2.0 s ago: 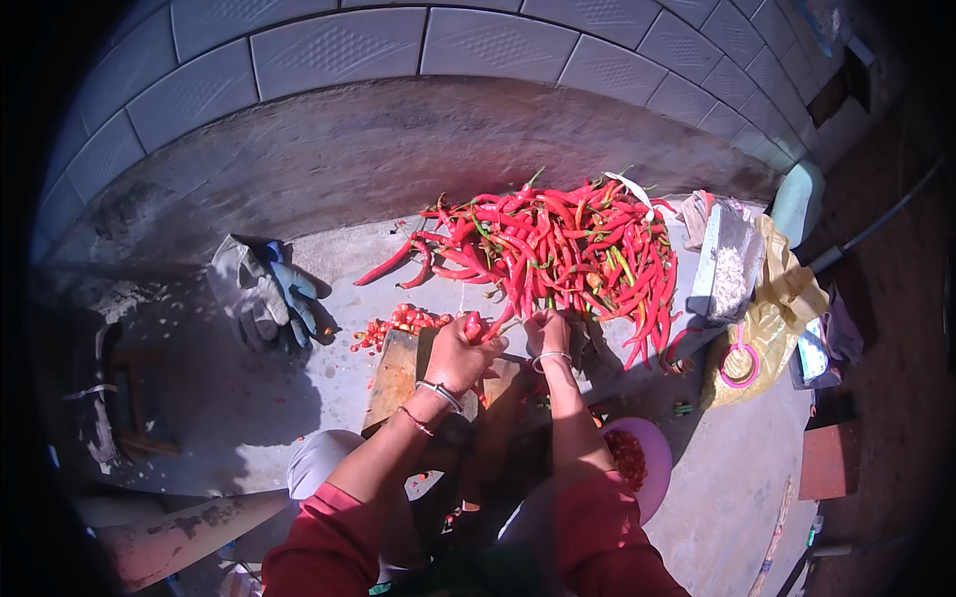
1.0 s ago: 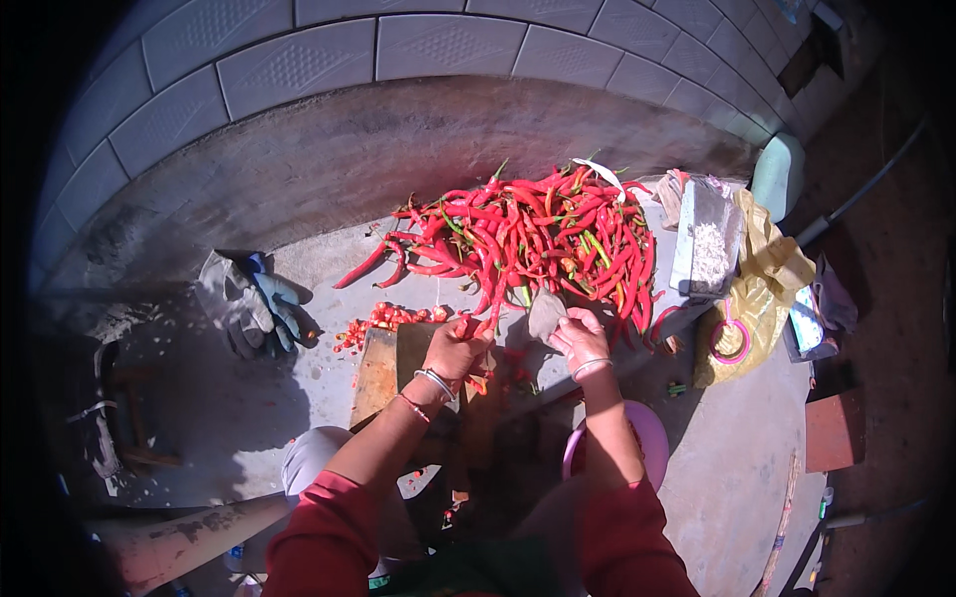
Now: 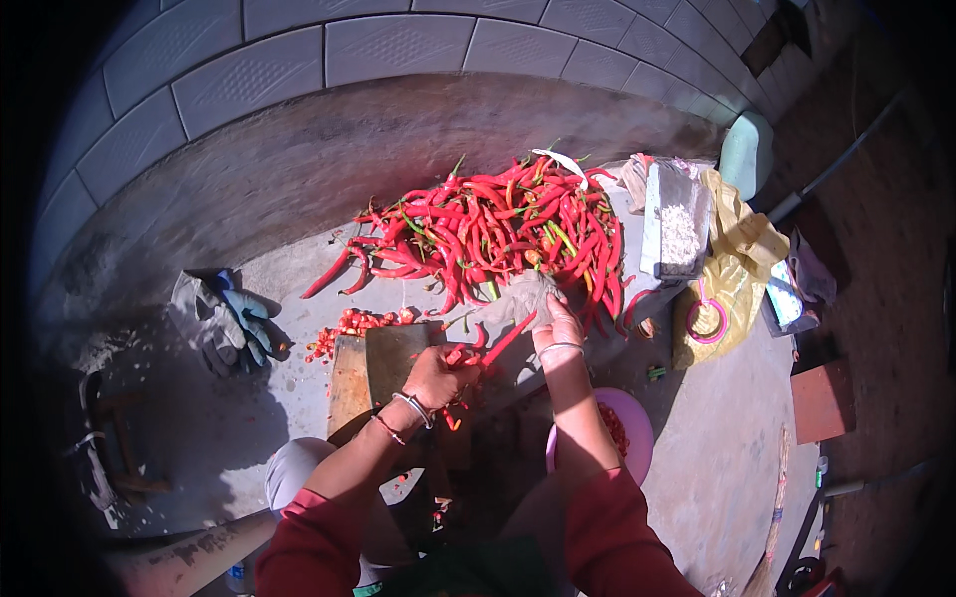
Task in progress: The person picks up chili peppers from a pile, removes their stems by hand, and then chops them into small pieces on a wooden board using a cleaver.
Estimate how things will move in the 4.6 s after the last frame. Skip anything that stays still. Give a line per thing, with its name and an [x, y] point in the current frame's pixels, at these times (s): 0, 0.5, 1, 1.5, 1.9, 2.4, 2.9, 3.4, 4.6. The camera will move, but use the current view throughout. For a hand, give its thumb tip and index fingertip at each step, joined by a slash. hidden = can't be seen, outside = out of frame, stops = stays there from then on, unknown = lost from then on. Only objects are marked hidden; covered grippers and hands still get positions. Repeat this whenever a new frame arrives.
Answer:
bunch of red chili peppers: [463, 360] [440, 347] [436, 336] [452, 348] [450, 351] [440, 352] [448, 357] [466, 369] [429, 335]
slender red chili pepper: [508, 339] [477, 333] [471, 395] [461, 410] [464, 420] [447, 426] [447, 430] [473, 443] hidden
left hand: [481, 370]/[477, 367] [461, 341]/[464, 343] [465, 335]/[457, 334] [477, 355]/[468, 357] [473, 354]/[470, 351] [461, 355]/[460, 345] [462, 366]/[463, 355] [481, 373]/[482, 367] [455, 338]/[443, 340]
right hand: [548, 294]/[557, 296] [495, 329]/[478, 304] [466, 366]/[466, 362] [481, 330]/[487, 333] [486, 331]/[495, 339] [496, 338]/[484, 309] [484, 356]/[488, 353] [530, 324]/[530, 322] [512, 296]/[513, 294]

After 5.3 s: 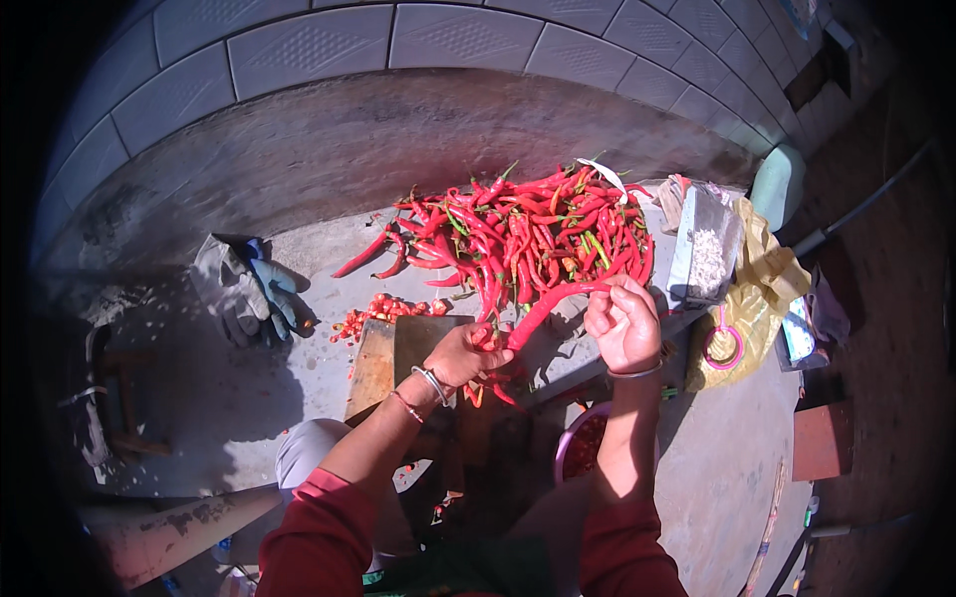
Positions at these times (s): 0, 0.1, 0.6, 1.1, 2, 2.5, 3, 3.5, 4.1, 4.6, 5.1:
bunch of red chili peppers: [482, 346] [488, 347] [466, 339] [483, 325] [498, 341] [501, 353] [496, 362] [479, 369] [484, 364] [476, 353] [477, 350]
gray wiping cloth: [566, 318] [566, 318] [560, 310] [540, 324] [547, 326] [551, 321] [563, 314] [622, 313] [580, 323] stops
long curved red chili pepper: [550, 300] [557, 296] [497, 285] [523, 277] hidden hidden [532, 349] [533, 326] [547, 285] [526, 370] [530, 375]
left hand: [511, 355]/[503, 348] [513, 358]/[504, 350] [496, 345]/[488, 341] [498, 330]/[488, 325] [510, 356]/[500, 344] [528, 364]/[508, 355] [521, 375]/[511, 368] [502, 366]/[489, 362] [505, 351]/[499, 350] [482, 317]/[495, 316] [483, 319]/[495, 315]
right hand: [622, 287]/[610, 288] [631, 279]/[617, 281] [561, 324]/[572, 304] [555, 343]/[553, 325] [531, 329]/[552, 326] [540, 322]/[559, 319] [560, 311]/[578, 310] [618, 304]/[630, 297] [535, 315]/[532, 309] [510, 344]/[511, 332] [540, 326]/[537, 307]

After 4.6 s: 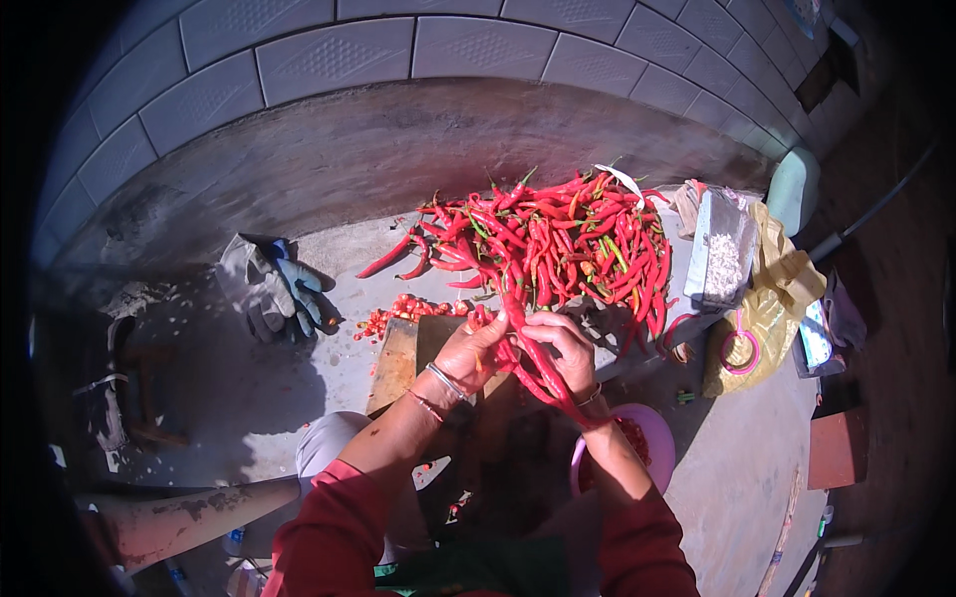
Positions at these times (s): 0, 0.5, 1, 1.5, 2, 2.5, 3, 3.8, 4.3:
bunch of red chili peppers: [496, 349] [497, 346] [507, 355] [509, 365] [503, 355] [501, 353] [489, 335] [483, 337] [496, 341]
long curved red chili pepper: [544, 366] [547, 371] [520, 405] [520, 424] [517, 415] hidden hidden hidden hidden
thick red chili pepper: hidden hidden hidden hidden hidden hidden [588, 253] [489, 301] [525, 296]
left hand: [502, 315]/[515, 314] [504, 316]/[515, 313] [516, 328]/[528, 327] [530, 346]/[531, 359] [528, 350]/[518, 345] [528, 351]/[521, 348] [518, 328]/[504, 321] [504, 321]/[503, 311] [517, 332]/[508, 321]
right hand: [529, 340]/[530, 328] [558, 323]/[555, 306] [561, 315]/[547, 317] [539, 332]/[550, 334] [566, 350]/[566, 339] [535, 299]/[552, 294] [589, 279]/[597, 271] [508, 339]/[513, 314] [570, 330]/[583, 312]

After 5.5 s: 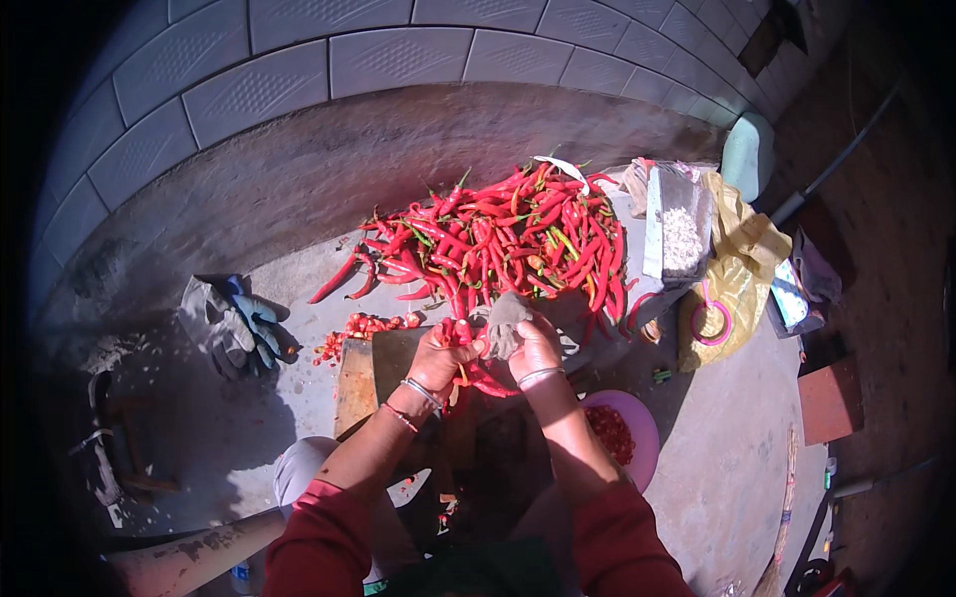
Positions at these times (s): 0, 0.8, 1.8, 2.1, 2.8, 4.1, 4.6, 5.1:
bunch of red chili peppers: [465, 349] [453, 356] [469, 373] [476, 370] [433, 343] [432, 344] [432, 340] [438, 338]
gray wiping cloth: [508, 321] [517, 318] [517, 318] [517, 318] [517, 318] [517, 318] [517, 318] [538, 310]
thick red chili pepper: hidden [485, 315] [490, 377] [495, 368] hidden hidden hidden hidden
long red chili pepper: hidden hidden hidden hidden hidden [498, 316] [508, 320] [472, 312]
left hand: [480, 342]/[468, 335] [458, 339]/[457, 333] [488, 392]/[478, 376] [492, 386]/[481, 362] [471, 351]/[456, 343] [443, 314]/[443, 304] [437, 308]/[438, 298] [442, 322]/[441, 307]
right hand: [512, 319]/[516, 304] [509, 327]/[513, 316] [502, 376]/[511, 373] [511, 360]/[516, 358] [513, 346]/[514, 339] [555, 325]/[550, 323] [556, 329]/[552, 327] [538, 321]/[546, 290]

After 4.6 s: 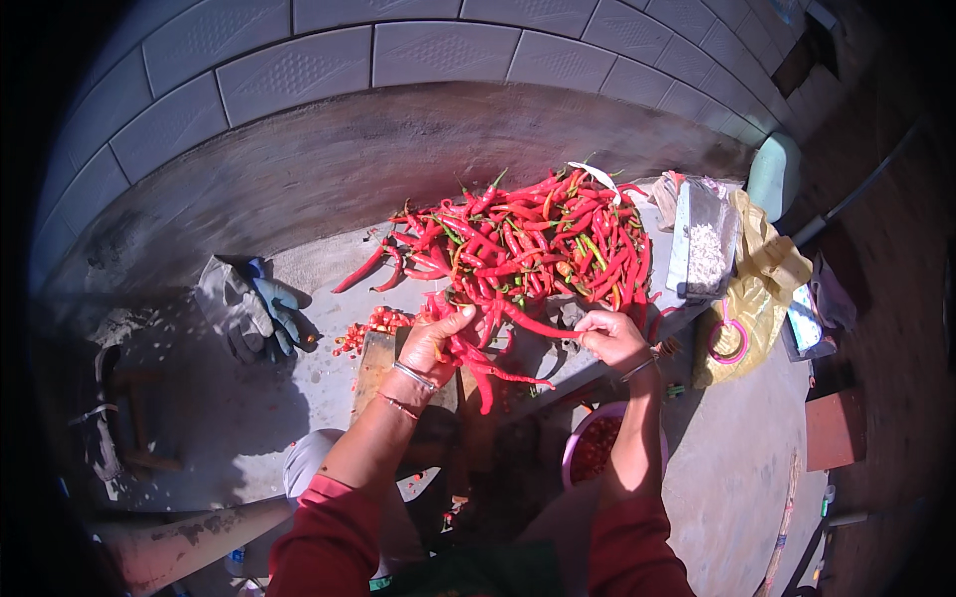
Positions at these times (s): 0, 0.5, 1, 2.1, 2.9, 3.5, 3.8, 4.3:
bunch of red chili peppers: [460, 342] [465, 339] [460, 324] [494, 343] [493, 348] [468, 340] [483, 345] [483, 357]
gray wiping cloth: [562, 322] [568, 320] [566, 320] [540, 325] [532, 334] [522, 345] [521, 334] [521, 328]
long red chili pepper: [535, 325] [502, 316] [498, 315] hidden hidden [495, 307] [495, 305] [522, 352]
left hand: [468, 310]/[469, 299] [471, 324]/[470, 308] [477, 322]/[472, 305] [520, 354]/[508, 336] [524, 361]/[508, 343] [497, 345]/[488, 335] [508, 360]/[498, 341] [512, 369]/[498, 348]
right hand: [582, 338]/[578, 336] [562, 328]/[572, 298] [574, 323]/[574, 314] [522, 333]/[535, 322] [525, 327]/[535, 321] [517, 337]/[517, 330] [510, 348]/[523, 333] [530, 327]/[545, 318]

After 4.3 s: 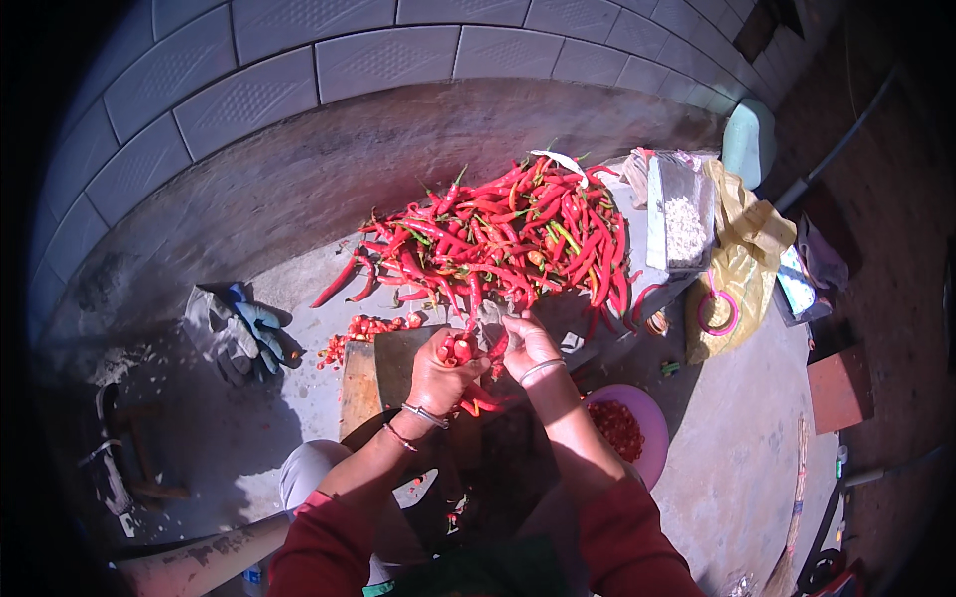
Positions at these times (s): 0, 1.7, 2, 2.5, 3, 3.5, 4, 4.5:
bunch of red chili peppers: [459, 354] [446, 355] [453, 358] [461, 364] [415, 391] [330, 405] [353, 413] [372, 404]
gray wiping cloth: [491, 321] [526, 321] stops
steel cleaver: [394, 361] [394, 361] [394, 361] [394, 361] [394, 361] [394, 361] [411, 375] [442, 363]
long red chili pepper: [499, 345] [473, 356] [480, 360] [481, 367] hidden hidden hidden hidden
left hand: [489, 363]/[473, 343] [471, 353]/[468, 339] [483, 359]/[473, 355] [488, 367]/[485, 357] [439, 385]/[435, 363] [337, 408]/[324, 395] [385, 391]/[368, 388] [408, 384]/[398, 373]
right hand: [505, 319]/[520, 308] [493, 335]/[492, 329] [501, 330]/[502, 333] [499, 341]/[505, 340] [522, 429]/[517, 411] [468, 429]/[461, 411] [440, 441]/[451, 401] [487, 416]/[489, 388]

